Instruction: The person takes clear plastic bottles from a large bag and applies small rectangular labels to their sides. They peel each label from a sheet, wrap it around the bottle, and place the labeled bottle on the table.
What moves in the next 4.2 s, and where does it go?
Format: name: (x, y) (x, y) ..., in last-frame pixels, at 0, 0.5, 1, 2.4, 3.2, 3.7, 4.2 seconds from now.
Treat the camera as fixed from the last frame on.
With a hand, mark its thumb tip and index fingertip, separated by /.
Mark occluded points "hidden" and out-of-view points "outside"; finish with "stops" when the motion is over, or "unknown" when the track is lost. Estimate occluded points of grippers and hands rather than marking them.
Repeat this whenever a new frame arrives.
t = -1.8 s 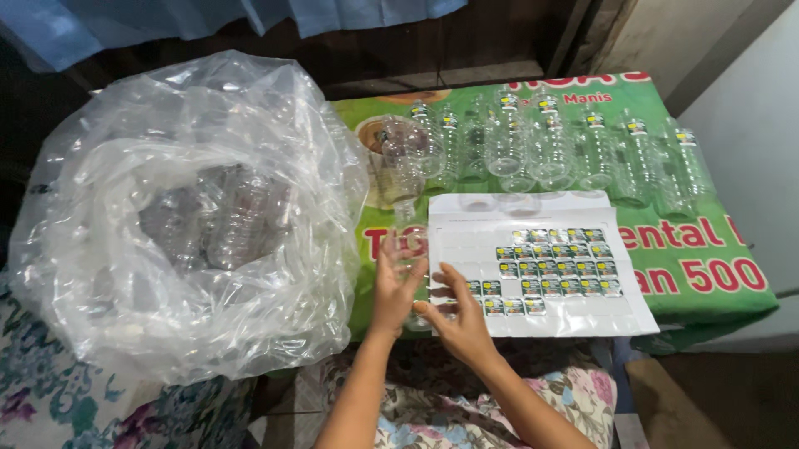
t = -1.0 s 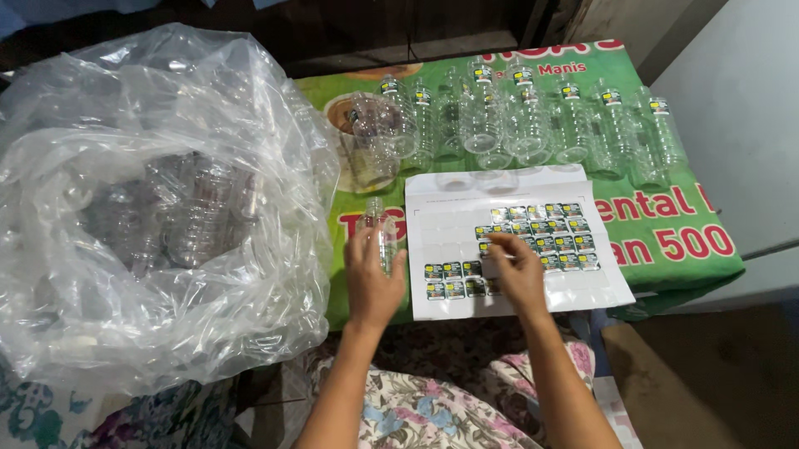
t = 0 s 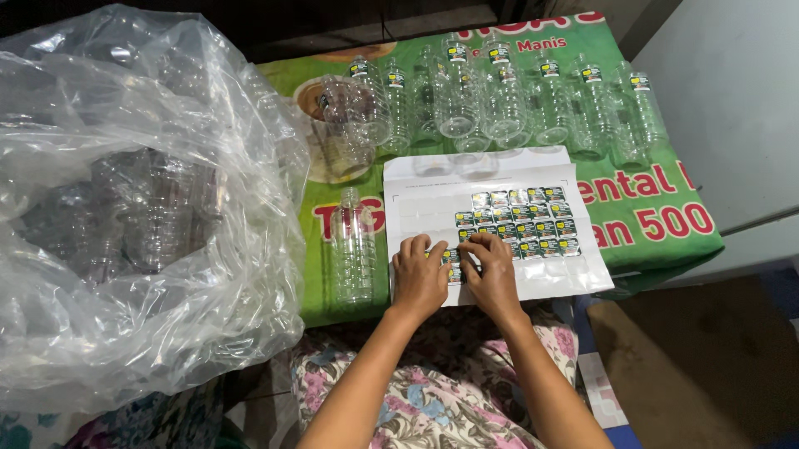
small black and yellow label: (467, 254) (464, 257) (461, 259) (445, 263) (412, 276) (401, 273) (398, 273)
left hand: (449, 267)/(445, 245) (450, 270)/(446, 246) (451, 271)/(446, 245) (444, 264)/(436, 256) (420, 268)/(417, 267) (407, 263)/(405, 265) (405, 263)/(404, 264)
right hand: (463, 263)/(461, 246) (458, 257)/(461, 250) (459, 257)/(461, 249) (465, 253)/(465, 252) (444, 260)/(445, 257) (438, 261)/(438, 254) (435, 258)/(433, 262)

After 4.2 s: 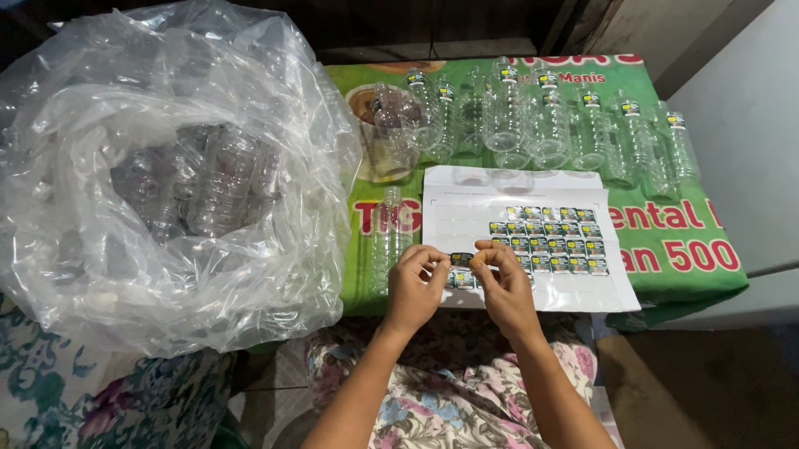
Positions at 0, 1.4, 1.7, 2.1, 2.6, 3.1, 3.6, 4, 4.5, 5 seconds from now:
clear plastic bottle: (391, 243) (435, 278) (438, 281) stops
small black and yellow label: (461, 259) (456, 268) (455, 270) (454, 273) stops
left hand: (447, 262)/(445, 262) (446, 297)/(414, 231) (435, 275)/(418, 235) stops
right hand: (474, 261)/(471, 265) (475, 268)/(466, 267) (472, 273)/(467, 273) (467, 278)/(466, 279) stops

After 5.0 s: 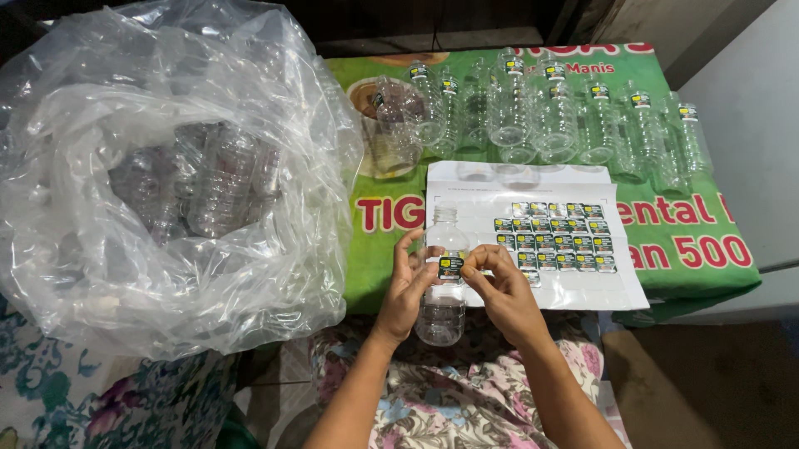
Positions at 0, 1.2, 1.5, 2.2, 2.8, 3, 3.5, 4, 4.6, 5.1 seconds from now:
clear plastic bottle: (443, 277) (442, 282) (447, 288) (427, 272) (392, 230) stops
small black and yellow label: (451, 267) (453, 267) (458, 274) (430, 252) (403, 212) stops
white sheet of labels: (533, 239) (533, 239) (533, 239) (533, 239) (533, 239) (527, 236) (606, 223) (652, 217) (557, 265) (532, 275)
small black and yellow label: hidden hidden hidden (484, 252) (484, 252) (484, 252) (496, 207) (508, 164) (477, 221) (464, 246)
left hand: (434, 265)/(422, 230) (436, 286)/(422, 232) (442, 291)/(430, 236) (422, 266)/(407, 229) (415, 235)/(390, 202) (457, 259)/(441, 221) (473, 278)/(440, 203) (437, 227)/(448, 208) (445, 274)/(455, 254) (447, 308)/(433, 266)
right hand: (464, 272)/(463, 273) (473, 265)/(471, 262) (477, 265)/(476, 266) (466, 294)/(466, 274) (574, 224)/(578, 204) (584, 199)/(577, 180) (782, 249)/(771, 207) outside (686, 297)/(711, 235) (625, 307)/(619, 275)

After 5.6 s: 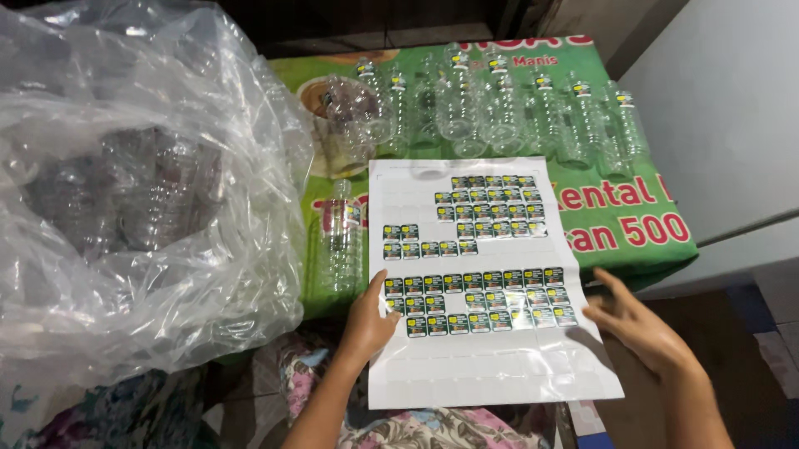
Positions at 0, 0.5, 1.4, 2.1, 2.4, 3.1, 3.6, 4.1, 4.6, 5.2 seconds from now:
clear plastic bottle: (342, 239) (342, 239) (342, 239) (342, 239) (342, 239) (342, 239) (334, 246) (341, 238) (335, 221) (329, 218)
small black and yellow label: (355, 213) (355, 213) (355, 213) (355, 213) (355, 213) (355, 213) (346, 217) (352, 214) (338, 196) (337, 192)
clear plastic bottle: hidden hidden hidden hidden hidden hidden (151, 190) (83, 180) (75, 186) (332, 277)
left hand: (398, 315)/(384, 270) (410, 315)/(385, 271) (444, 307)/(430, 263) (418, 307)/(413, 279) (344, 280)/(339, 260) (189, 212)/(122, 169) (199, 211)/(128, 192) (141, 201)/(58, 193) (90, 161)/(67, 158) (332, 295)/(308, 249)
right hand: (583, 314)/(595, 276) (580, 316)/(600, 273) (448, 295)/(460, 252) (440, 266)/(447, 248) (402, 276)/(400, 262) (322, 254)/(342, 207) (317, 268)/(353, 207) (331, 248)/(365, 214) (318, 238)/(352, 201) (373, 233)/(355, 214)

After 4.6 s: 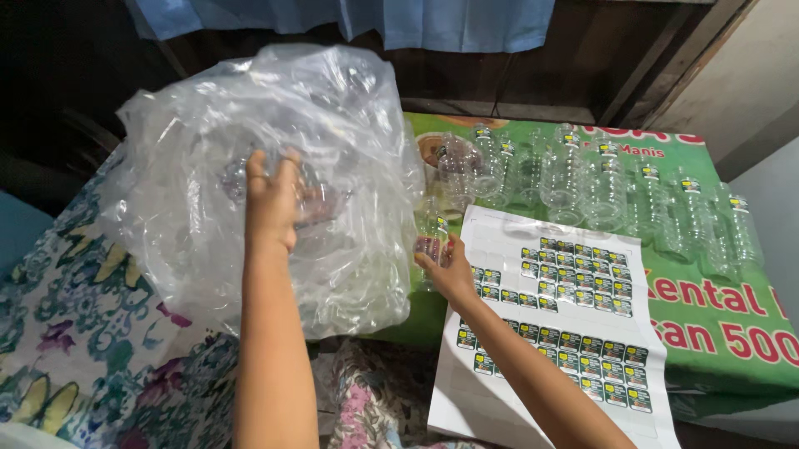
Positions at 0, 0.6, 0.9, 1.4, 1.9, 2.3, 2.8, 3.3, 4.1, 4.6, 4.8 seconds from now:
small black and yellow label: (442, 226) (455, 219) (466, 213) stops
clear plastic bottle: (275, 168) (441, 288) (504, 317) (511, 303) (499, 294) (492, 285) (493, 283) (494, 284) (491, 283) (495, 283) (498, 283)
left hand: (295, 153)/(272, 147) (444, 303)/(422, 260) (488, 329)/(474, 295) (493, 298)/(486, 289) (468, 287)/(481, 285) (458, 282)/(476, 286) stops
right hand: (417, 258)/(451, 233) (484, 261)/(467, 241) (510, 312)/(505, 286) (575, 312)/(574, 305) (522, 289)/(522, 285) (500, 276)/(505, 263) (500, 276)/(507, 272) (501, 275)/(506, 272) (499, 273)/(503, 269) (499, 268)/(502, 270) (503, 267)/(503, 274)

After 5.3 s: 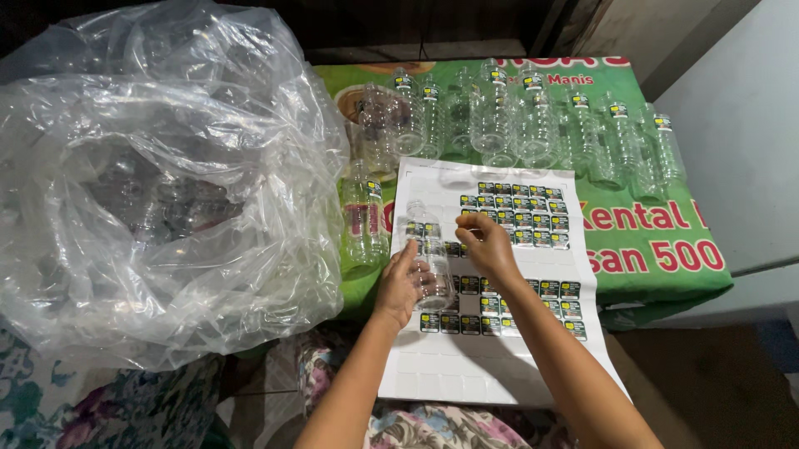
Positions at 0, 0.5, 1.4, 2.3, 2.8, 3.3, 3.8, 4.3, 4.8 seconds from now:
small black and yellow label: (432, 229) (433, 230) (473, 275) (471, 290) (463, 295) (463, 300) (475, 297) (465, 302) (475, 299)
left hand: (411, 244)/(420, 251) (399, 245)/(416, 249) (450, 278)/(441, 258) (446, 299)/(452, 277) (450, 308)/(452, 308) (453, 313)/(456, 312) stops
right hand: (457, 231)/(456, 225) (438, 229)/(443, 228) (482, 286)/(486, 264) (481, 300)/(485, 301) (472, 307)/(474, 306) (475, 314)/(474, 309) (487, 310)/(484, 307) (478, 314)/(477, 312) (485, 309)/(484, 310)

